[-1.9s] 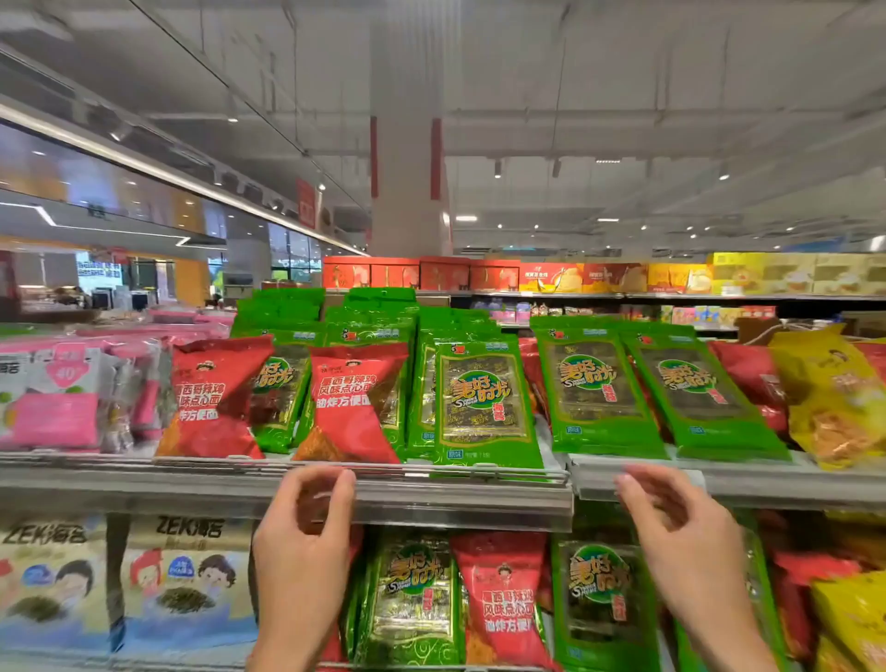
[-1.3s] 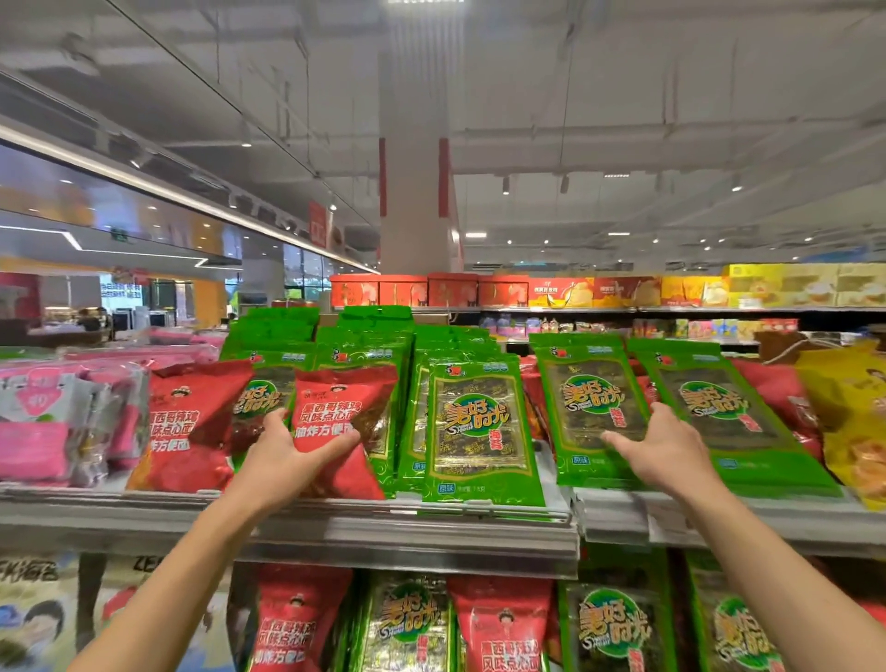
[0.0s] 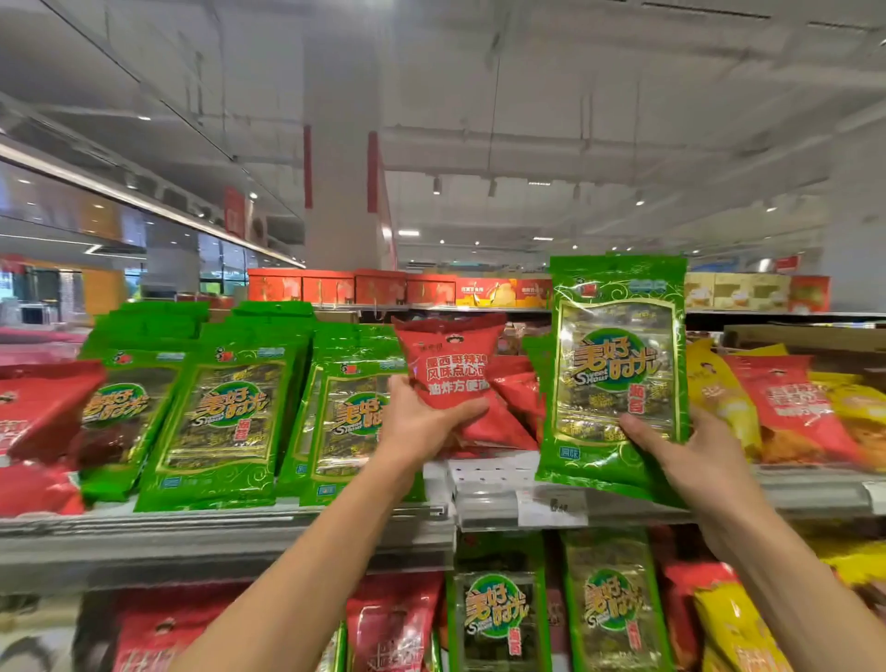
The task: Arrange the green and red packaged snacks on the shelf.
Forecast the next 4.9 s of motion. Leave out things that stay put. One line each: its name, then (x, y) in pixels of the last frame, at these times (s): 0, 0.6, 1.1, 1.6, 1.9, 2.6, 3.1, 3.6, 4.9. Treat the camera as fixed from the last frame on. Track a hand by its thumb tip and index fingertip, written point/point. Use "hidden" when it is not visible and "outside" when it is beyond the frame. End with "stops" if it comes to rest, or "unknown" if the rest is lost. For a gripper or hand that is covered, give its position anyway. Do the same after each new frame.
red noodle snack bag: (460, 381) (494, 408) (530, 408) stops
green seaweed pack: (615, 374) (608, 413) (435, 383) (223, 392) (211, 419) (219, 422) stops
red noodle snack bag: (35, 436) (35, 436) (35, 436) (35, 436) (35, 436) (52, 436) (44, 385) (324, 392) (526, 386)
green seaweed pack: (583, 401) (583, 401) (583, 401) (583, 401) (583, 401) (583, 401) (583, 401) (583, 401) (635, 346)
left hand: (494, 406)/(432, 384) (539, 419)/(491, 417) (311, 464)/(289, 470) (139, 518)/(134, 514) (127, 518)/(130, 512) outside/(5, 456) (36, 427)/(37, 404) (355, 435)/(340, 415) (590, 410)/(541, 398)
right hand: (615, 418)/(632, 408) (615, 458)/(629, 449) (427, 419)/(473, 397) (211, 416)/(289, 403) (204, 451)/(264, 451) (196, 456)/(282, 435) (238, 456)/(271, 447) (505, 440)/(517, 444) (646, 384)/(663, 362)

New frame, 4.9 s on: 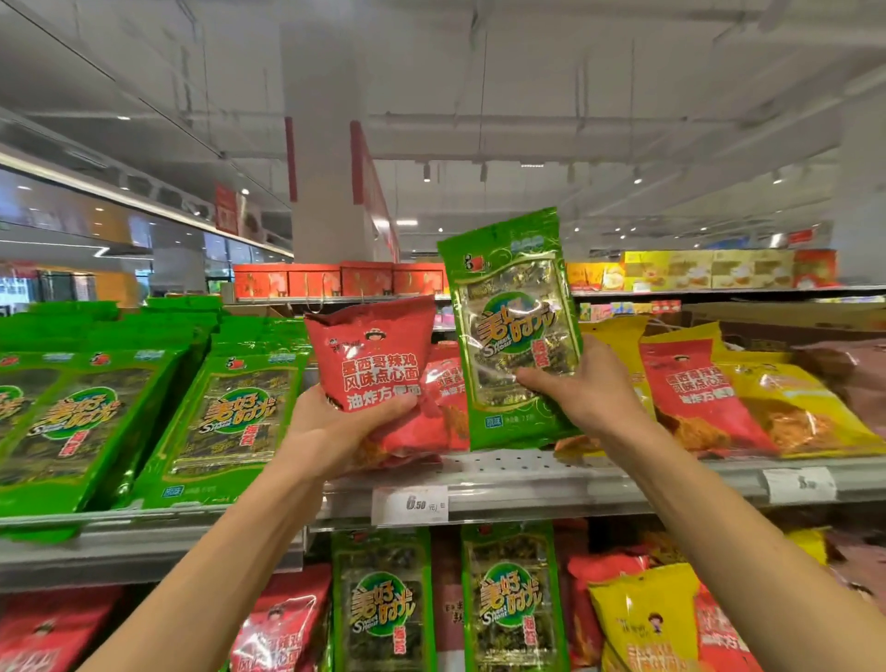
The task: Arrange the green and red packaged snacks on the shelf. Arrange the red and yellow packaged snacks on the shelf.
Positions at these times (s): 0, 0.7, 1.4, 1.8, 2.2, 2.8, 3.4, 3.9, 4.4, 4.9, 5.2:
red noodle snack bag: (379, 377) (498, 390) (498, 406) stops
green seaweed pack: (514, 330) (652, 389) (518, 387) (251, 408) outside outside outside outside hidden hidden hidden
yellow snack bag: (616, 367) (616, 367) (616, 367) (616, 367) (616, 367) (616, 367) (616, 367) (616, 367) (616, 367) (594, 382) (597, 387)
left hand: (416, 402)/(391, 389) (535, 407)/(495, 395) (426, 419)/(410, 419) (103, 502)/(87, 504) outside outside outside (172, 488)/(158, 493) (574, 496)/(557, 495) (648, 398)/(564, 373) (636, 410)/(611, 407)
right hand: (511, 371)/(544, 346) (649, 436)/(673, 412) (513, 442)/(531, 411) (229, 467)/(271, 437) outside/(70, 398) outside/(42, 421) outside (302, 519)/(345, 510) (715, 551)/(736, 552) (710, 401)/(737, 406) (679, 413)/(690, 405)

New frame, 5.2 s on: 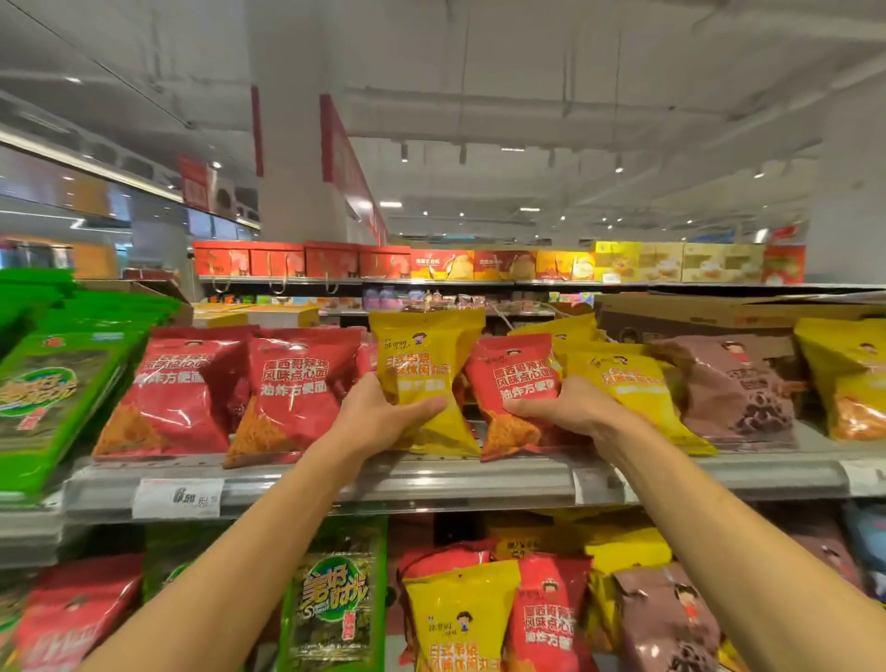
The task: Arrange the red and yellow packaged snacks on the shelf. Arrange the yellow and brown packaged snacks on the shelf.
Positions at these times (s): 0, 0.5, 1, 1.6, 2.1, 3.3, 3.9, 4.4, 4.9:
yellow snack bag: (425, 377) (415, 363) (529, 375) (509, 387) stops
red noodle snack bag: (518, 392) (548, 341) (661, 359) (565, 363) (419, 367) (415, 401) stops
brown chocolate snack bag: (731, 389) (731, 389) (731, 389) (731, 389) (731, 389) (731, 389) (737, 388) (739, 384) (849, 365)
yellow snack bag: (847, 377) (847, 377) (847, 377) (847, 377) (847, 377) (847, 377) (881, 377) (854, 373) outside
left hand: (445, 403)/(429, 399) (454, 384)/(385, 364) (557, 390)/(477, 369) (454, 387)/(438, 411) (382, 453)/(362, 450) (694, 439)/(681, 438) (781, 398)/(701, 379) (781, 401)/(709, 376) outside/(789, 362)
right hand: (499, 407)/(521, 398) (532, 364)/(559, 346) (642, 380)/(666, 359) (548, 385)/(581, 364) (397, 385)/(446, 374) (734, 418)/(740, 422) (872, 402)/(879, 391) (838, 403)/(842, 378) outside

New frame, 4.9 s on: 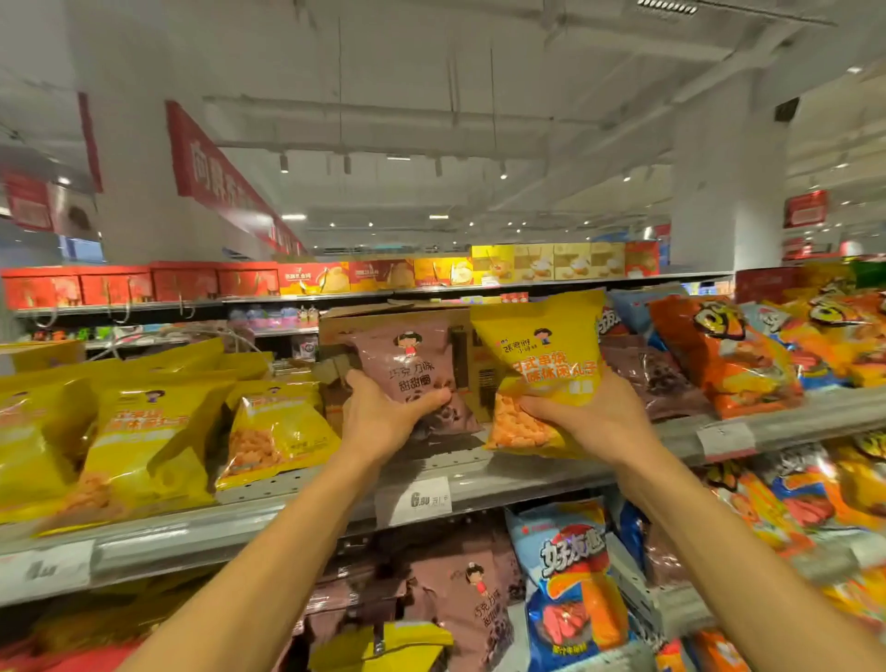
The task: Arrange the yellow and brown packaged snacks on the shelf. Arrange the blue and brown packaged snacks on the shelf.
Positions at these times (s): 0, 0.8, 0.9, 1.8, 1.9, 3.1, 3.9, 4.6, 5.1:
brown chocolate snack bag: (413, 377) (457, 393) stops
yellow snack bag: (543, 371) (439, 381) (390, 374) (267, 407) (266, 408) (331, 406) stops
blue chip bag: (568, 370) (568, 370) (568, 370) (568, 370) (568, 370) (560, 373) (609, 357) (623, 357) (611, 362)
brown chocolate snack bag: (653, 377) (653, 377) (653, 377) (653, 377) (653, 377) (634, 379) (739, 333) (720, 349) (715, 350)
left hand: (447, 391)/(378, 377) (373, 465)/(336, 458) (317, 485)/(269, 470) (277, 496)/(248, 474) (275, 490)/(249, 477) (608, 384)/(583, 394) (656, 365)/(628, 368) (664, 367)/(647, 374) (646, 370)/(628, 381)
right hand: (515, 403)/(539, 379) (409, 414)/(442, 388) (363, 407)/(400, 379) (224, 446)/(304, 424) (247, 447)/(324, 402) (629, 376)/(627, 371) (728, 344)/(746, 329) (711, 359)/(730, 346) (699, 360)/(728, 350)

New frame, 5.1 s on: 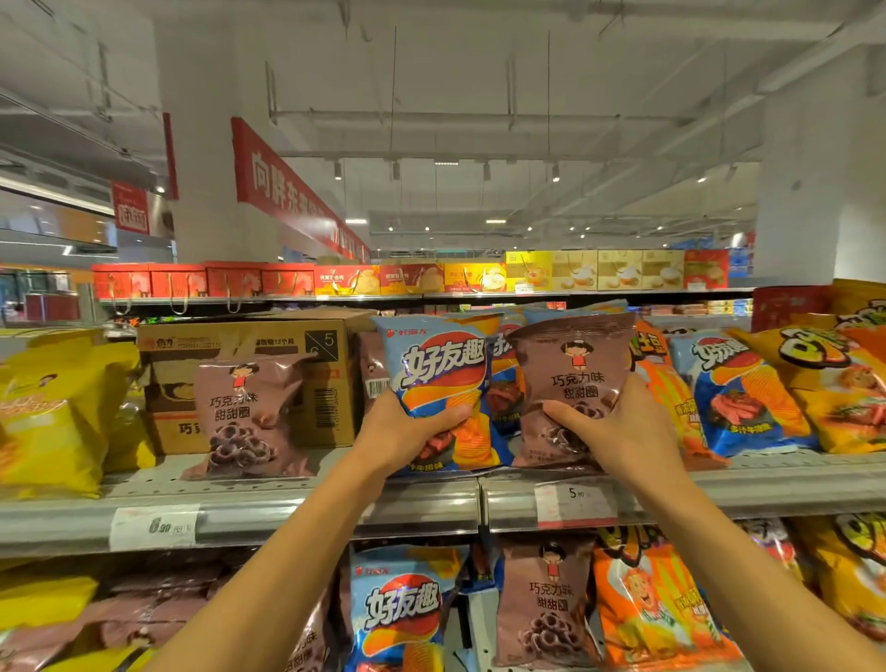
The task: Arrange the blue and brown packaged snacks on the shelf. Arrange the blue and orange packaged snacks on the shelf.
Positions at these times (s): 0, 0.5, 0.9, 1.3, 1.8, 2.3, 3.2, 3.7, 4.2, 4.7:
blue chip bag: (440, 392) (492, 391) (511, 390) (524, 394) stops
brown chocolate snack bag: (574, 388) (615, 380) (628, 391) (437, 381) (391, 403) (385, 408) stops
orange potato stick bag: (662, 388) (662, 388) (662, 388) (662, 388) (662, 388) (662, 388) (677, 391) (680, 380) (757, 381) (742, 376)
blue chip bag: (737, 391) (737, 391) (737, 391) (737, 391) (737, 391) (737, 391) (754, 388) (830, 350) outside outside
left hand: (467, 406)/(449, 417) (524, 404)/(504, 416) (554, 415)/(534, 421) (363, 476)/(327, 482) (350, 469)/(332, 463) (596, 430)/(584, 417) (708, 397)/(627, 391) (714, 379)/(632, 379) (794, 382)/(707, 373) (790, 411)/(712, 391)
right hand: (543, 399)/(596, 389) (583, 391)/(636, 383) (596, 402)/(647, 376) (405, 395)/(463, 370) (353, 420)/(436, 402) (637, 392)/(640, 402) (714, 405)/(729, 400) (792, 369)/(814, 352) outside outside

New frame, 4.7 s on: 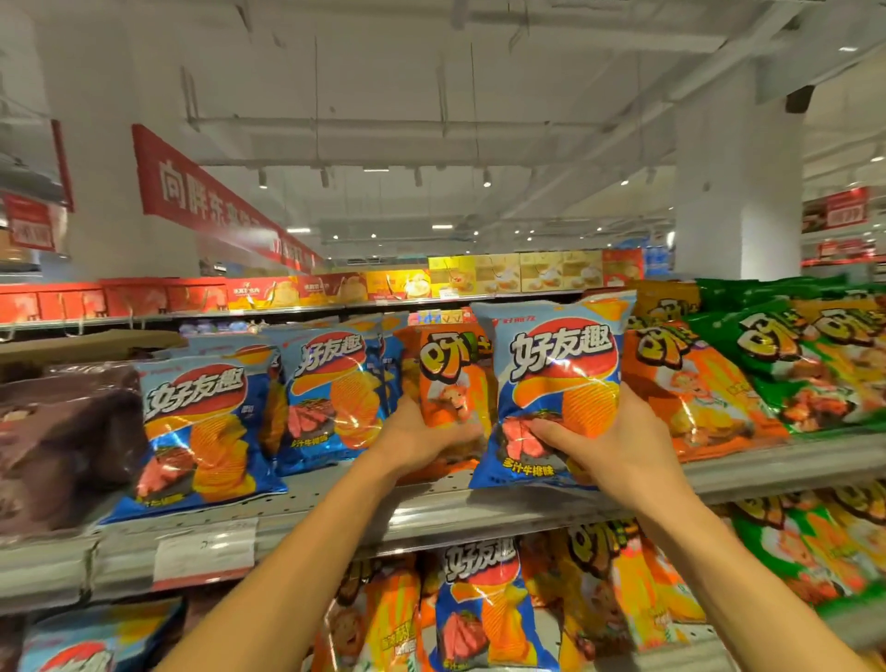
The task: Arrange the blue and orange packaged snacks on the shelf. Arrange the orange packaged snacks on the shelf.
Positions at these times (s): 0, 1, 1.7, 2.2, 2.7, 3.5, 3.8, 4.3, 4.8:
orange potato stick bag: (450, 391) (468, 401) stops
blue chip bag: (556, 391) (316, 409) (401, 411) stops
golden yellow potato stick bag: (579, 381) (579, 381) (579, 381) (551, 397) (577, 388) (712, 367) (708, 368) (750, 380) (750, 380)
orange potato stick bag: (692, 388) (692, 388) (692, 388) (702, 386) (720, 362) outside (882, 367) (641, 350) (576, 394)
left hand: (483, 426)/(442, 406) (301, 501)/(282, 500) (607, 411)/(551, 388) (625, 397)/(542, 414) (622, 398)/(587, 418) (760, 383)/(663, 369) (759, 399)/(657, 372) (603, 467)/(567, 485) (594, 466)/(564, 475)
right hand: (525, 422)/(563, 387) (282, 439)/(361, 406) (698, 379)/(698, 372) (710, 390)/(692, 399) (717, 378)/(720, 357) outside (885, 389)/(855, 362) (626, 372)/(644, 349) (557, 399)/(574, 408)

